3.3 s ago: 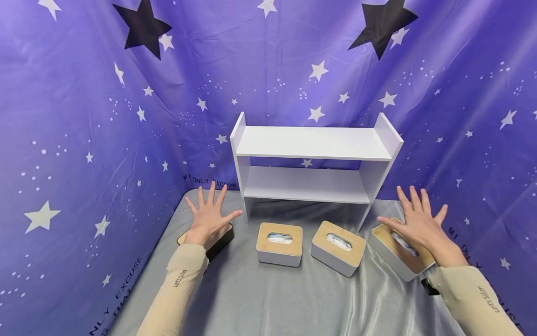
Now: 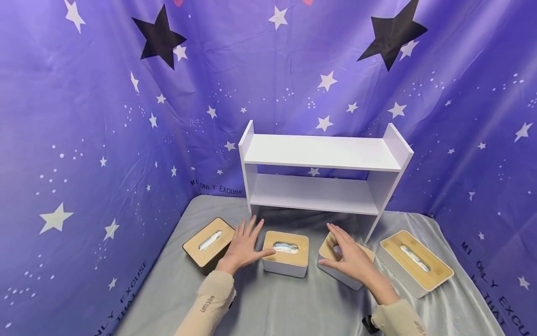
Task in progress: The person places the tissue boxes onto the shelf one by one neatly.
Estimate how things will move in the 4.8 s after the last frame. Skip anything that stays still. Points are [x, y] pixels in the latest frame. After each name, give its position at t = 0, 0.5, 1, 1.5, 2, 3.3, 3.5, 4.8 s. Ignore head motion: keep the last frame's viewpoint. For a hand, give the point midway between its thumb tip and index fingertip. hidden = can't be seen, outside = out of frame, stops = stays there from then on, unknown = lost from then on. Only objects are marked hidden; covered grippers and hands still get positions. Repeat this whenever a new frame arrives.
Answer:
small white tissue box with wooden lid: [286, 253] [286, 253] [286, 252] [286, 251] [286, 252] [286, 211] [286, 203] [281, 187]
left hand: [271, 236] [276, 241] [274, 247] [273, 251] [272, 252] [268, 212] [268, 202] [266, 188]
right hand: [327, 244] [309, 249] [305, 252] [308, 257] [309, 261] [311, 221] [311, 210] [305, 192]

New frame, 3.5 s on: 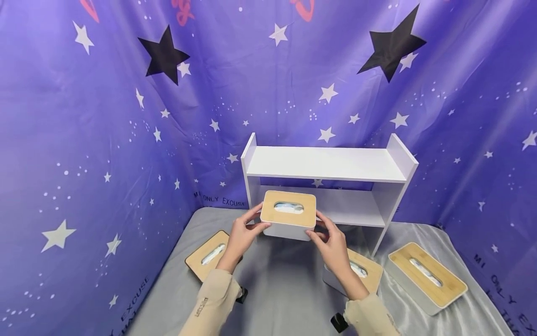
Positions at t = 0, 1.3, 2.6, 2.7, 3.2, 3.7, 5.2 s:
small white tissue box with wooden lid: [289, 214] [283, 197] stops
left hand: [270, 213] [268, 199] [269, 219] [271, 222] [297, 239] [322, 250] [334, 270]
right hand: [315, 222] [308, 203] [324, 218] [328, 219] [346, 231] [365, 247] [377, 285]

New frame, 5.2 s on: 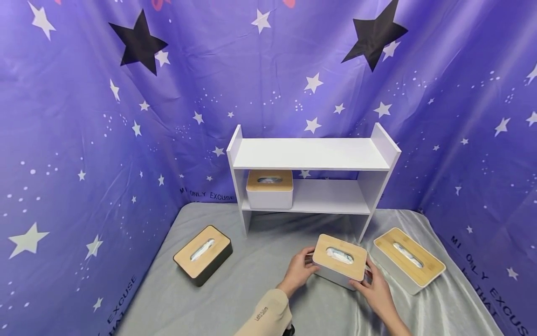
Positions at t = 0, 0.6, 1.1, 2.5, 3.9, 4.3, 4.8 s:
small white tissue box with wooden lid: [339, 260] [340, 251] [344, 239] [339, 200] [339, 190] stops
left hand: [322, 260] [323, 253] [326, 241] [321, 203] [322, 199] [322, 200] [318, 206]
right hand: [364, 271] [365, 259] [372, 247] [367, 204] [365, 194] [366, 195] [363, 204]

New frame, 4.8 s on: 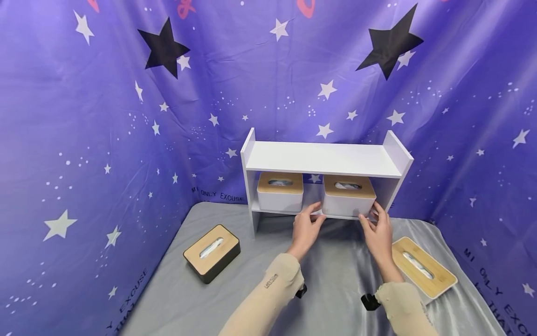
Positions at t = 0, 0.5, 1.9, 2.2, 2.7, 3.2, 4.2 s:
left hand: [328, 209] [318, 217] [274, 227] [262, 229] [241, 232] [221, 236] [198, 257]
right hand: [373, 210] [365, 220] [332, 232] [325, 235] [310, 242] [299, 248] [289, 252]

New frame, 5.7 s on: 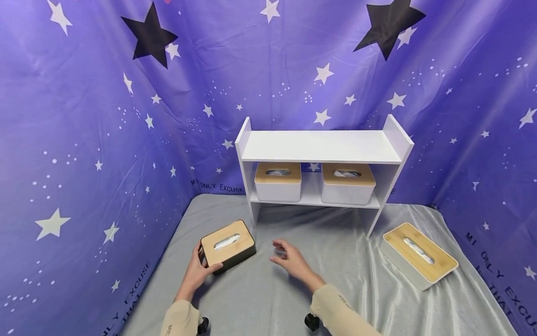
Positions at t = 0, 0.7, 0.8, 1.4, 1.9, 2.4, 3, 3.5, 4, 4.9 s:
black tissue box with wooden lid: [228, 246] [239, 249] [239, 249] [244, 248] [254, 246] [261, 241] [273, 235] [283, 228] [286, 218] [287, 193]
right hand: [275, 251] [269, 256] [268, 256] [271, 257] [283, 253] [291, 251] [306, 246] [318, 239] [323, 227] [327, 201]

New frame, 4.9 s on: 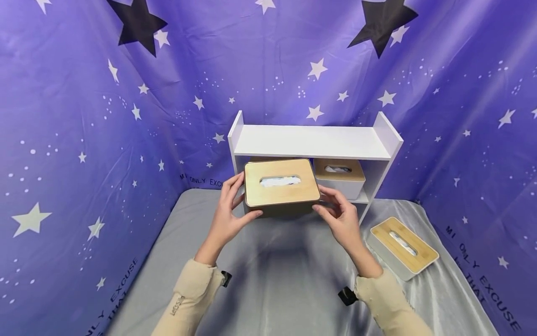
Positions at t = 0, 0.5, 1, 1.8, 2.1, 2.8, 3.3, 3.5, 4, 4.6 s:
black tissue box with wooden lid: [281, 189] [284, 169] [283, 155] [280, 146] [279, 144] [278, 140] [276, 135] stops
left hand: [256, 192] [258, 173] [257, 155] [256, 146] [254, 148] [252, 149] [252, 148] [252, 148] [255, 149] [267, 162]
right hand: [320, 197] [325, 179] [323, 162] [318, 158] [314, 157] [310, 154] [305, 153] [304, 153] stops

